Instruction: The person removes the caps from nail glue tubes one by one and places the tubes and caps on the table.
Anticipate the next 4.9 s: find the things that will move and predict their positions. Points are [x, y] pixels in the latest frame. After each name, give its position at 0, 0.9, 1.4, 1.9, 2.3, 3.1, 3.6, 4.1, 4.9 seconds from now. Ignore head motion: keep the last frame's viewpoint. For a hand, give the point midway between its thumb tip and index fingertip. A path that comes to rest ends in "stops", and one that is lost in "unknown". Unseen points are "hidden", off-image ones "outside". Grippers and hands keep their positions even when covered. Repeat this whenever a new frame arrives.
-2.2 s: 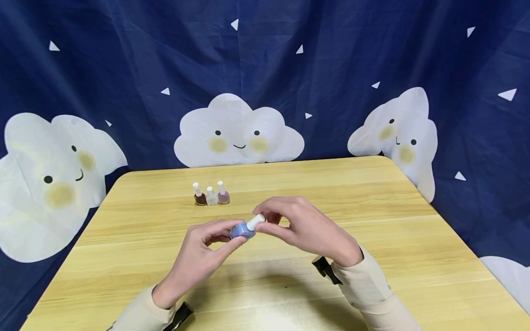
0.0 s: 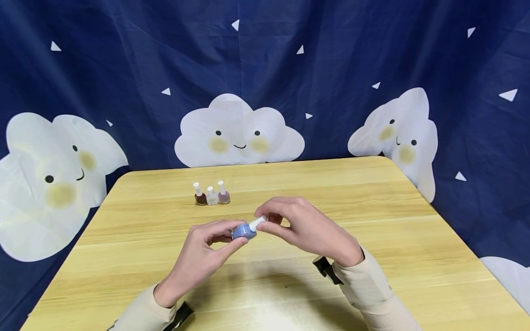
blue nail polish bottle: [243, 232] [245, 233] [245, 233] [245, 234] [245, 234] [242, 230] [240, 227] [239, 222] [258, 194]
white cap with blue brush: [258, 223] [259, 224] [259, 224] [262, 226] [264, 226] [269, 218] [270, 211] [274, 200] [299, 178]
left hand: [246, 234] [247, 235] [247, 235] [248, 236] [248, 236] [245, 232] [243, 229] [239, 225] [256, 197]
right hand: [254, 226] [255, 227] [256, 227] [263, 231] [265, 230] [266, 223] [268, 214] [272, 198] [298, 181]

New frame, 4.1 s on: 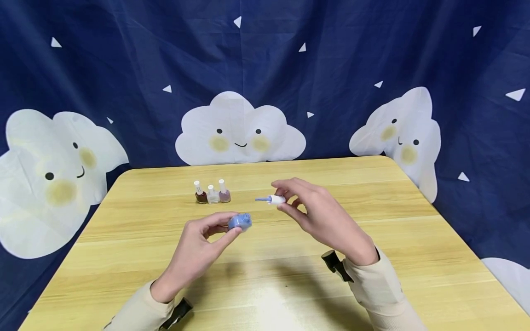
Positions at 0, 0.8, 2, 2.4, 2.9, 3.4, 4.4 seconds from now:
blue nail polish bottle: [240, 222] [259, 193] [291, 191] [292, 194] stops
white cap with blue brush: [276, 200] [301, 177] [306, 186] [305, 192] [304, 195] stops
left hand: [240, 224] [258, 196] [290, 193] [289, 196] [289, 197] [290, 198] [236, 177]
right hand: [273, 198] [300, 180] [304, 189] [304, 197] [302, 200] [302, 200] [308, 187]

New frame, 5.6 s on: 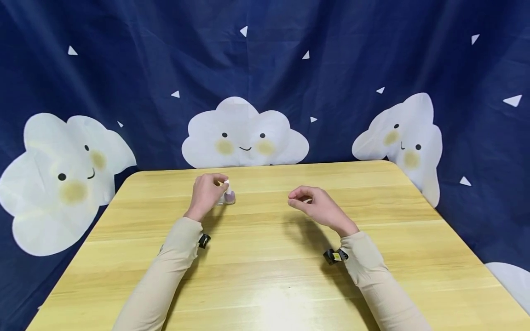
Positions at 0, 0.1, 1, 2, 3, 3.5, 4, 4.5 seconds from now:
purple nail polish bottle with white cap: [229, 195] [230, 192] [257, 194] [270, 185] [265, 190] [264, 196] stops
left hand: [225, 181] [225, 179] [251, 175] [259, 182] [259, 193] [259, 199] stops
right hand: [287, 201] [288, 201] [264, 194] [268, 186] [298, 172] [292, 180] [282, 189] [280, 188]

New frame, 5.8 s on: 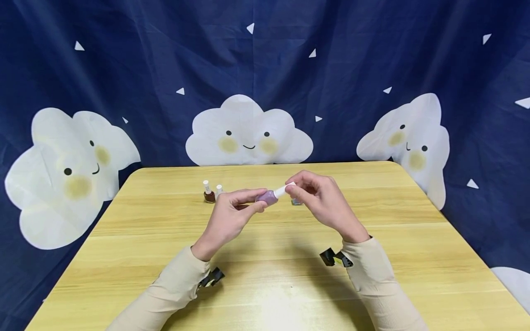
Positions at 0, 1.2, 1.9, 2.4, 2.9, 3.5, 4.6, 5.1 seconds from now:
purple nail polish bottle with white cap: [269, 197] [267, 194] [269, 196] [270, 196] [270, 197] [269, 205] [278, 207] [278, 207]
left hand: [265, 198] [262, 196] [268, 200] [268, 200] [267, 200] [264, 205] [276, 211] [276, 210]
right hand: [285, 190] [283, 188] [286, 190] [287, 189] [286, 192] [284, 199] [302, 197] [294, 194]

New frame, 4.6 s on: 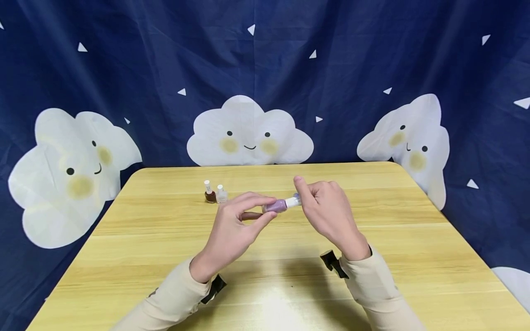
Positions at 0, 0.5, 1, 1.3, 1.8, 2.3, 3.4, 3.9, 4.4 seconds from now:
purple nail polish bottle with white cap: [278, 206] [279, 206] [284, 210] [284, 212] [285, 217] [277, 202] [274, 203] [274, 208] [271, 197]
left hand: [276, 209] [277, 209] [280, 215] [280, 216] [278, 216] [272, 206] [268, 206] [270, 207] [266, 200]
right hand: [302, 196] [294, 193] [300, 188] [297, 187] [295, 189] [289, 197] [287, 201] [287, 205] [290, 189]

